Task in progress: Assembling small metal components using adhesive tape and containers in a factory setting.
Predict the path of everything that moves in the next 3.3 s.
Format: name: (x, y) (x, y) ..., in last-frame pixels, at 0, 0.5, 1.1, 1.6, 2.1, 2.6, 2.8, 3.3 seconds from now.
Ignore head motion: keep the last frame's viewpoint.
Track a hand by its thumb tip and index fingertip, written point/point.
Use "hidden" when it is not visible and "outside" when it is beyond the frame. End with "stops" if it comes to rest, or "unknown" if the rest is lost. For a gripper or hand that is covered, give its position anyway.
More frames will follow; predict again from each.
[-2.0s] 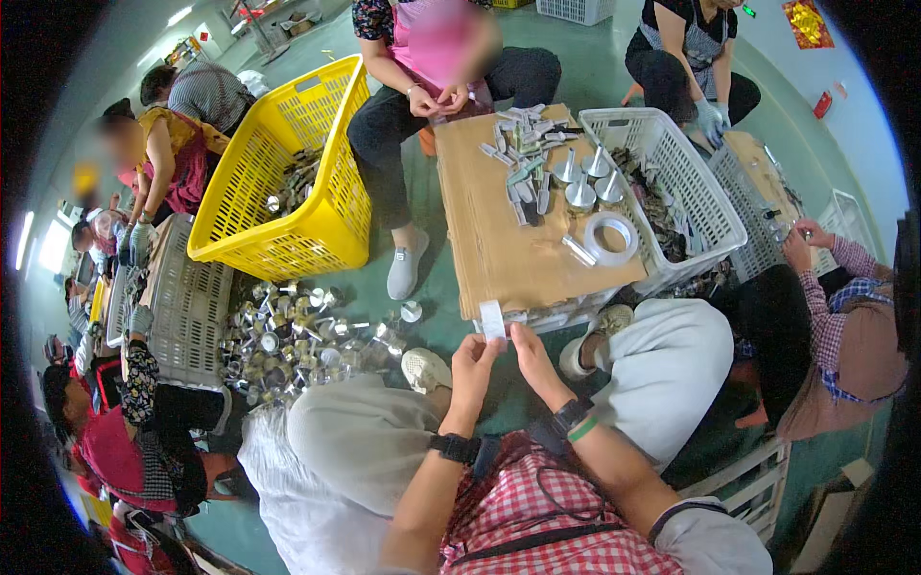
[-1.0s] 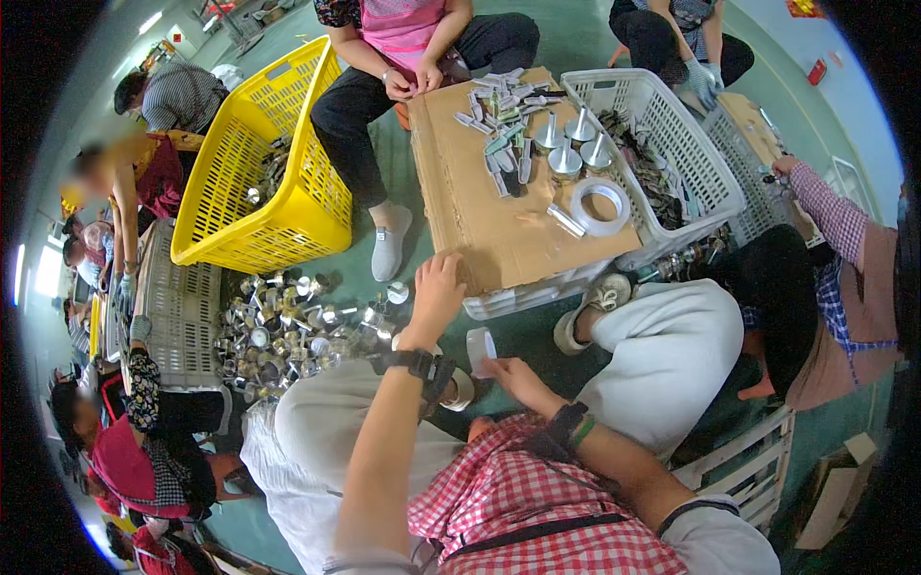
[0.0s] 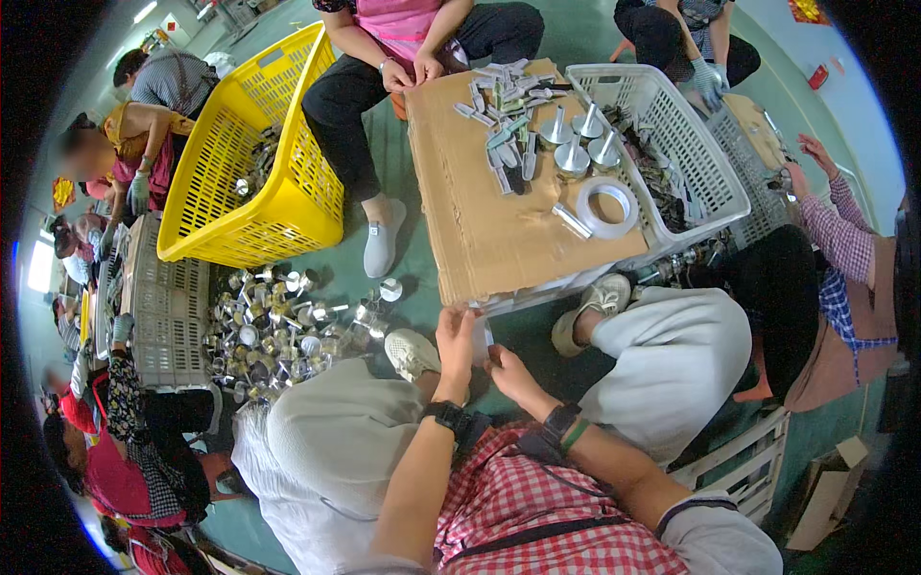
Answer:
right hand: (486, 360)/(484, 355) (486, 328)/(495, 305) (480, 331)/(484, 315) (479, 328)/(478, 327) (479, 324)/(477, 325) stops

